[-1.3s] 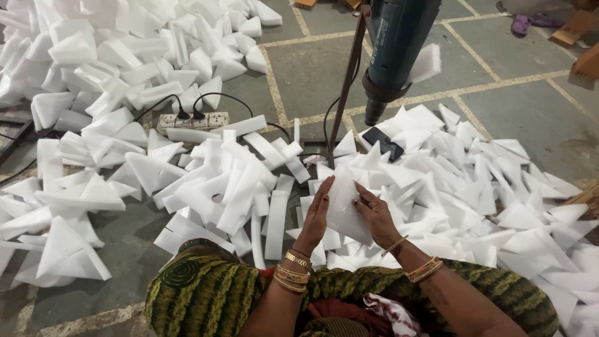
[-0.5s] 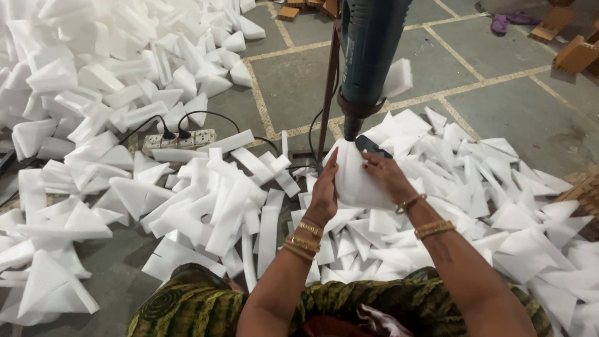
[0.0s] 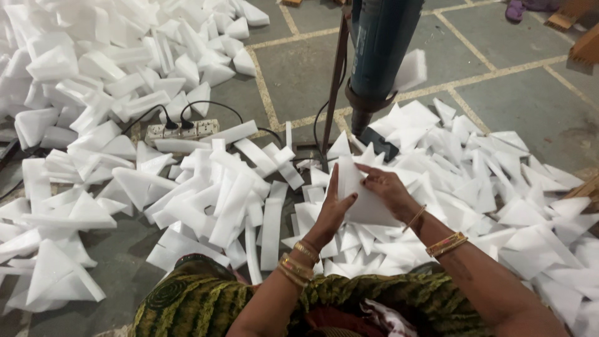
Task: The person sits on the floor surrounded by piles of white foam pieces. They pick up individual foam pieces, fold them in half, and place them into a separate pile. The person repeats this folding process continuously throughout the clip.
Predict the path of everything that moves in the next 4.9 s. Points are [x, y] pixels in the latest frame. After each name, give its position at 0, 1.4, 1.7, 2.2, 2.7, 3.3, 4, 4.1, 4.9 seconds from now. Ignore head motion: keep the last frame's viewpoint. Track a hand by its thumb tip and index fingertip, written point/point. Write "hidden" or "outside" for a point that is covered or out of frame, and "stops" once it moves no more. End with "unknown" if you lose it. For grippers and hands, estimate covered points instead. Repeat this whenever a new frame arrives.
white foam corner piece: [363, 195] [333, 225] [332, 225] [321, 230] [308, 219] hidden hidden hidden hidden
long white foam strip: [271, 234] [271, 234] [271, 234] [271, 234] [271, 234] [271, 234] [271, 234] [271, 234] [276, 220]
left hand: [356, 197]/[338, 163] [307, 209]/[318, 193] [310, 209]/[313, 189] [307, 212]/[306, 192] [273, 215]/[272, 191] [251, 206]/[240, 196] [255, 209]/[247, 204] [253, 213]/[246, 211] [281, 243]/[263, 240]
right hand: [363, 181]/[355, 165] [341, 206]/[336, 192] [332, 215]/[326, 203] [330, 222]/[321, 212] [336, 230]/[334, 209] [307, 208]/[305, 211] [342, 212]/[343, 200] [371, 221]/[376, 209] [350, 214]/[351, 211]

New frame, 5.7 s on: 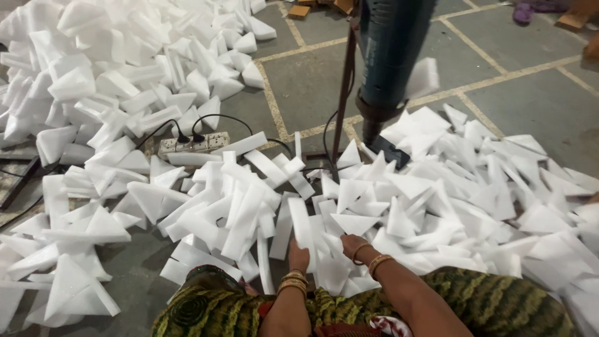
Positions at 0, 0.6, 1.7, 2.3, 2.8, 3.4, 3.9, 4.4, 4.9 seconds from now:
long white foam strip: [301, 225] [369, 226] [447, 210] [391, 231] [379, 250] [373, 261] [394, 242] [411, 160] [412, 251]
white foam triangle: hidden [346, 225] [372, 211] [361, 217] [356, 216] [355, 219] [361, 212] [381, 159] [364, 207]
left hand: [306, 246]/[296, 234] [310, 220]/[306, 211] [338, 230]/[339, 220] [325, 224]/[330, 217] [333, 227]/[328, 205] [333, 226]/[326, 206] [335, 210]/[336, 195] [360, 146]/[367, 136] [335, 206]/[333, 187]
right hand: [344, 248]/[345, 244] [356, 234]/[357, 222] [381, 220]/[381, 219] [379, 222]/[371, 211] [363, 227]/[367, 215] [361, 229]/[366, 216] [369, 219]/[374, 208] [388, 158]/[395, 152] [366, 216]/[373, 205]

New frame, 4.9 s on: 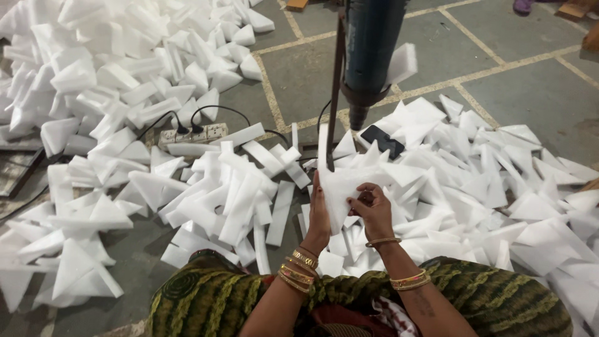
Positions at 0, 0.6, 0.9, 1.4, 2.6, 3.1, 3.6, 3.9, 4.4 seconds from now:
long white foam strip: [326, 180] [294, 189] [305, 224] [299, 211] [279, 208] [289, 203] [302, 205] [307, 206] [293, 203]
white foam triangle: [349, 191] [320, 202] [333, 206] [314, 190] [283, 190] [295, 187] [316, 183] [322, 184] [299, 184]
white foam triangle: hidden hidden hidden hidden [362, 194] [313, 188] [306, 195] [312, 203] [327, 206]
left hand: [321, 189]/[320, 171] [288, 204]/[299, 193] [291, 200]/[307, 195] [291, 199]/[296, 194] [276, 202]/[266, 200] [290, 199]/[279, 194] [296, 198]/[302, 187] [299, 200]/[303, 189] [285, 200]/[290, 189]
right hand: [350, 199]/[358, 189] [328, 215]/[338, 201] [338, 202]/[334, 197] [364, 240]/[358, 218] [364, 206]/[366, 204] [326, 203]/[331, 187] [313, 219]/[317, 193] [317, 222]/[322, 195] [336, 202]/[331, 199]

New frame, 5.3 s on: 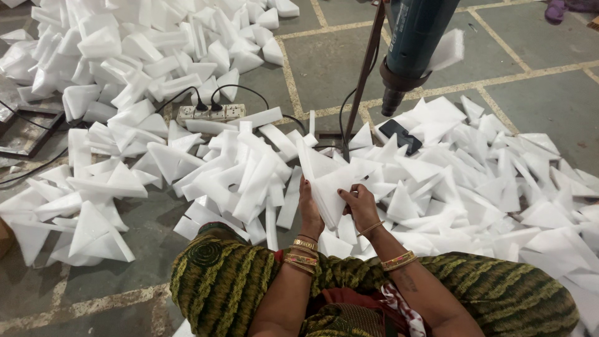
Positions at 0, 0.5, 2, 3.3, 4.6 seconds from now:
long white foam strip: [314, 185] [317, 186] [333, 184] [324, 193] [364, 166]
white foam triangle: [324, 166] [325, 165] [341, 160] [334, 179] [372, 140]
white foam triangle: [336, 190] [338, 190] [355, 189] [363, 194] [385, 177]
left hand: [307, 182]/[307, 172] [311, 182]/[314, 170] [326, 182]/[325, 167] [328, 190]/[338, 191] [355, 159]/[362, 140]
right hand: [340, 190]/[346, 192] [342, 190]/[347, 194] [357, 196]/[354, 194] [374, 198]/[373, 185] [389, 175]/[388, 157]

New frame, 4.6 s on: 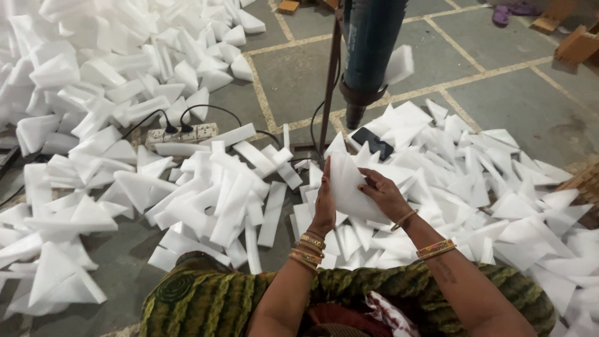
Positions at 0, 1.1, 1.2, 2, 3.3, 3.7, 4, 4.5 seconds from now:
long white foam strip: [334, 183] [319, 204] [317, 206] [309, 219] [318, 205] [323, 206] [328, 204] [347, 158]
white foam triangle: [356, 192] [342, 213] [341, 216] [331, 223] [336, 213] [342, 213] [349, 209] [367, 164]
left hand: [323, 177]/[330, 157] [333, 210]/[318, 180] [330, 215]/[315, 184] [281, 202]/[285, 184] [320, 207]/[310, 178] [318, 201]/[316, 179] [312, 193]/[323, 176] [329, 134]/[347, 128]
right hand: [360, 189]/[357, 171] [344, 210]/[337, 185] [343, 213]/[335, 190] [334, 232]/[321, 215] [338, 214]/[335, 194] [344, 209]/[340, 194] [351, 205]/[348, 189] [371, 149]/[366, 140]

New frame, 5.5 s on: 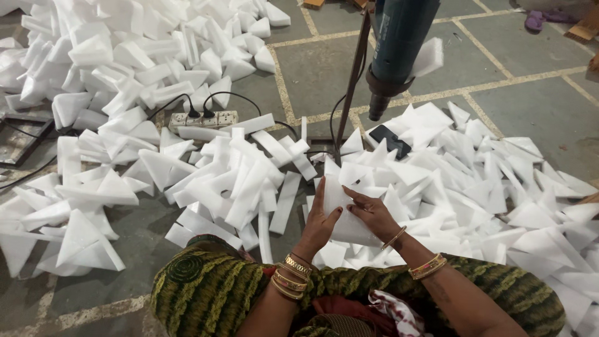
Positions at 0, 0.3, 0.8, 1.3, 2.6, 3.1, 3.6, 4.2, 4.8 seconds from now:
white foam triangle: [350, 215] [349, 215] [348, 218] [350, 203] hidden hidden hidden hidden hidden
long white foam strip: [245, 197] [245, 197] [245, 197] [245, 197] [245, 197] [245, 197] [245, 197] [270, 184] [310, 165]
white foam triangle: hidden hidden hidden hidden hidden hidden [394, 197] [393, 211] [395, 212]
left hand: [340, 210]/[324, 177] [336, 211]/[326, 177] [325, 195]/[330, 178] [333, 200]/[331, 177] [259, 188]/[256, 180] [258, 196]/[249, 195] [255, 211]/[236, 205] [283, 206]/[269, 200] [299, 184]/[315, 180]
right hand: [349, 208]/[343, 188] [345, 211]/[342, 183] [346, 212]/[341, 182] [352, 194]/[351, 181] [348, 219]/[347, 207] [286, 156]/[292, 122] [380, 213]/[388, 198] [374, 228]/[378, 215] [399, 231]/[400, 232]

